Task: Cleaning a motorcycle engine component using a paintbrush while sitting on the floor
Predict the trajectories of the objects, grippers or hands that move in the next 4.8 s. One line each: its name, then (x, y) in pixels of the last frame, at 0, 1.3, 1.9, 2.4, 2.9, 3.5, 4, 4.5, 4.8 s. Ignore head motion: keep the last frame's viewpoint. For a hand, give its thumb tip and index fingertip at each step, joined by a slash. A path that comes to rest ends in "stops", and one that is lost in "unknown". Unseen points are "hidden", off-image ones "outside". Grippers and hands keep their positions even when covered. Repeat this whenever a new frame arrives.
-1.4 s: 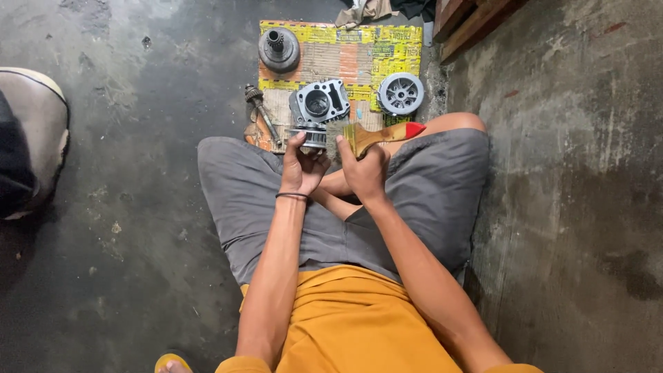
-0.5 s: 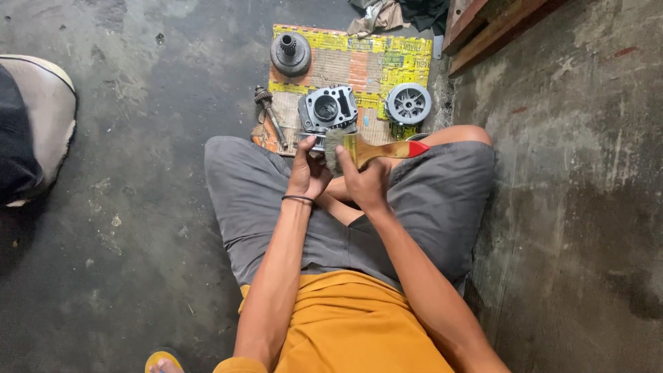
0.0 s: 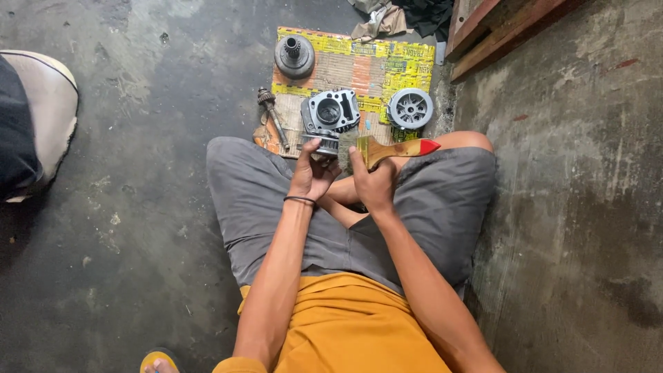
left hand: (317, 138)/(323, 146) (314, 135)/(319, 143) (320, 141)/(321, 147) (316, 135)/(321, 143) (314, 133)/(320, 142) (312, 132)/(319, 141) (307, 132)/(316, 139) (307, 129)/(315, 139) (313, 132)/(316, 141)
right hand: (354, 150)/(361, 166) (353, 150)/(360, 162) (341, 148)/(356, 171) (356, 149)/(363, 159) (361, 148)/(367, 159) (357, 148)/(367, 159) (360, 147)/(367, 161) (359, 146)/(365, 163) (348, 148)/(359, 163)

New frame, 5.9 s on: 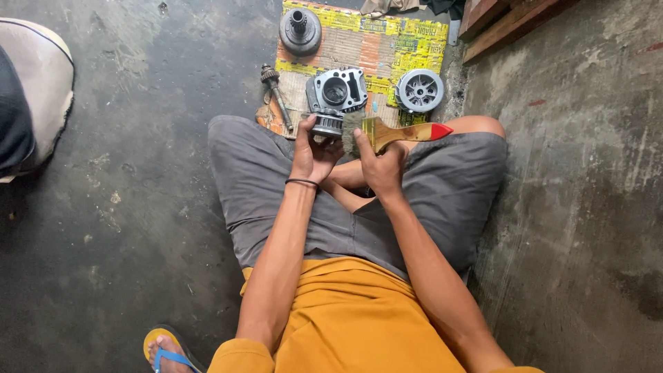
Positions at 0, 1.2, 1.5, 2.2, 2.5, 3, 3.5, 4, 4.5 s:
round grey metal clutch hub: (327, 126) (340, 131) (343, 128) (343, 128) (352, 125) (344, 133) stops
wooden paintbrush with red tip: (394, 134) (397, 143) (403, 137) (401, 147) (392, 149) (400, 144) (411, 133) (396, 138) (397, 139)
left hand: (311, 111)/(320, 122) (326, 113)/(346, 124) (323, 114)/(343, 125) (322, 118)/(348, 124) (329, 122)/(349, 126) (331, 122)/(352, 132) (324, 120)/(352, 131) (321, 118)/(345, 126) (328, 124)/(350, 125)
right hand: (360, 133)/(370, 149) (357, 130)/(367, 124) (365, 124)/(376, 120) (361, 128)/(365, 129) (348, 137)/(356, 140) (356, 134)/(367, 132) (374, 121)/(384, 126) (360, 132)/(369, 127) (355, 132)/(360, 152)

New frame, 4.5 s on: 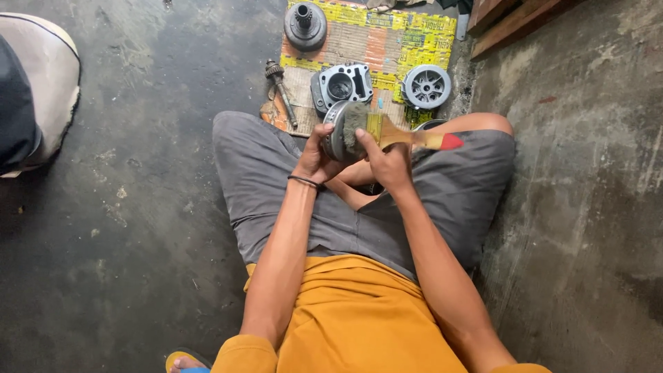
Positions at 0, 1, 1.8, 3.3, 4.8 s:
wooden paintbrush with red tip: (399, 136) (392, 135) (358, 156) (382, 138) (388, 134)
left hand: (330, 121)/(351, 123) (331, 116)/(351, 122) (315, 111)/(347, 126) (305, 110)/(334, 109) (313, 115)/(341, 111)
right hand: (357, 129)/(361, 149) (351, 138)/(356, 150) (329, 160)/(344, 167) (342, 139)/(354, 166) (348, 138)/(360, 138)

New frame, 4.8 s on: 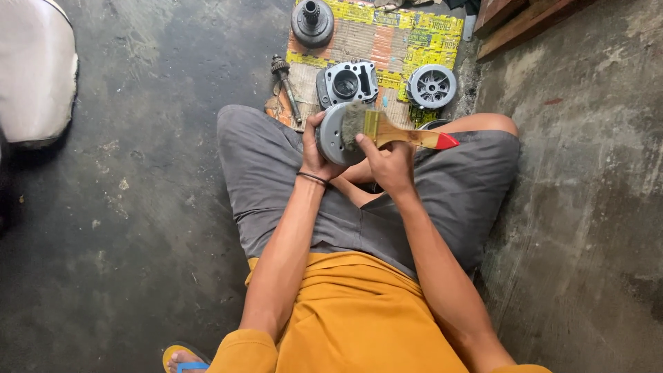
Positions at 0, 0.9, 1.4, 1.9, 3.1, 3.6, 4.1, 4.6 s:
wooden paintbrush with red tip: (395, 132) (397, 132) (393, 134) (406, 129) (402, 129) (405, 128) (382, 137) (391, 134)
left hand: (319, 111)/(347, 108) (323, 112)/(351, 109) (326, 112)/(351, 110) (330, 112)/(357, 110) (330, 110)/(357, 114) (333, 112)/(346, 121) (333, 106)/(358, 120) (325, 105)/(354, 115)
right hand: (354, 135)/(366, 135) (358, 134)/(367, 133) (363, 128)/(370, 128) (368, 122)/(386, 125) (364, 134)/(373, 138) (366, 132)/(375, 144) (348, 154)/(360, 161) (353, 148)/(366, 162)

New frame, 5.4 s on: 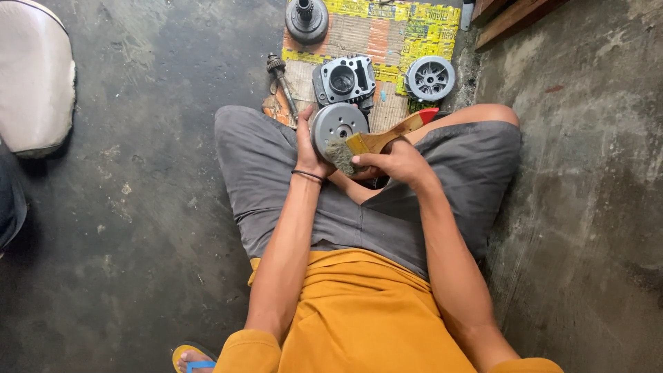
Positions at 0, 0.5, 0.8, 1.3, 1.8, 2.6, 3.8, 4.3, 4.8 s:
wooden paintbrush with red tip: (379, 140) (389, 131) (393, 123) (376, 132) (379, 128) (394, 116) (380, 132) (376, 132) (383, 132)
right hand: (352, 164)/(366, 174) (359, 152)/(372, 164) (363, 134)/(378, 160) (357, 135)/(357, 121) (358, 131)/(362, 122) (361, 132)/(375, 138) (358, 139)/(360, 129) (360, 141)/(361, 130) (361, 141)/(369, 135)

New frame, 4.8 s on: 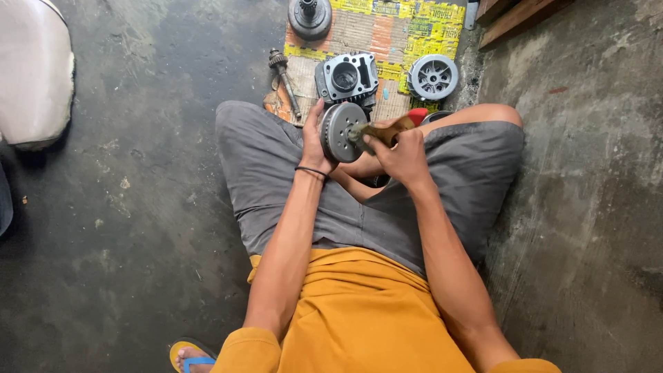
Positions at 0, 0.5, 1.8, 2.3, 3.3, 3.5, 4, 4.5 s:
wooden paintbrush with red tip: (386, 130) (414, 121) (383, 124) (371, 131) (387, 129) (395, 128) (388, 130) (387, 128)
left hand: (318, 99)/(342, 101) (320, 105)/(351, 106) (314, 99)/(341, 104) (309, 110)/(328, 113) (317, 108)/(343, 114) (321, 103)/(348, 106) (317, 104)/(344, 111) (318, 103)/(343, 110)
right hand: (364, 138)/(372, 132) (382, 120)/(394, 117) (352, 122)/(364, 121) (338, 136)/(343, 121) (353, 132)/(360, 127) (362, 125)/(371, 112) (351, 127)/(365, 117) (343, 128)/(361, 126)

